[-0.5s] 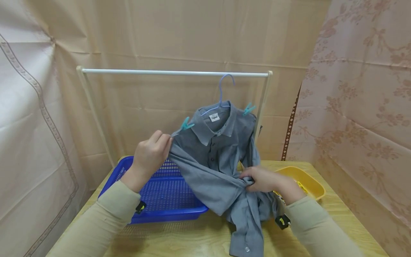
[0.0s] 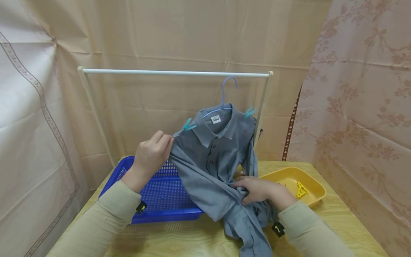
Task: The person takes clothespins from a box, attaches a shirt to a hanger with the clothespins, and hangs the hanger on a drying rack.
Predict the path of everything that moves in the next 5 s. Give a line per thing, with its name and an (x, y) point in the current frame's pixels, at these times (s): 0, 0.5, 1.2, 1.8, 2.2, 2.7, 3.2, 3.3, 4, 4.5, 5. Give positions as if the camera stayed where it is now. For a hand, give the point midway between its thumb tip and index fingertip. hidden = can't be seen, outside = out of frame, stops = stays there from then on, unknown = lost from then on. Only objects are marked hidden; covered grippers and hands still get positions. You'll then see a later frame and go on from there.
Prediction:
right hand: (238, 195) (237, 195) (241, 187) (249, 171) (254, 160) (260, 136) (266, 122) (266, 121) (262, 123) (260, 125) (259, 125)

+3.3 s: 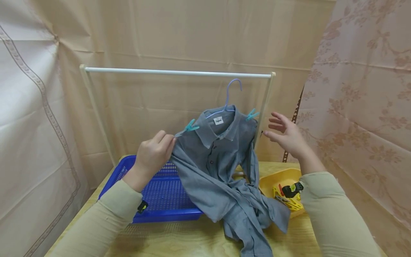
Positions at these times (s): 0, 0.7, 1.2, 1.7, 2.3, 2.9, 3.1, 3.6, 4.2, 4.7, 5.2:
grey shirt pinned to a blue hanger: (223, 170) (223, 170) (223, 170) (223, 169) (223, 170) (221, 166) (220, 162) (221, 155) (223, 150) (226, 154) (228, 159)
left hand: (174, 140) (174, 140) (174, 139) (174, 139) (174, 139) (171, 132) (171, 129) (172, 118) (177, 110) (189, 117) (197, 125)
right hand: (268, 122) (264, 124) (261, 126) stops

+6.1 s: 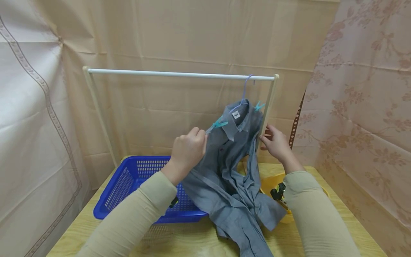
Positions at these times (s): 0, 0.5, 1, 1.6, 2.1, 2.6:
left hand: (203, 137) (200, 135) (198, 130) (186, 122) (171, 125) unknown
right hand: (263, 130) (261, 131) (265, 130) (273, 127) (276, 135) unknown

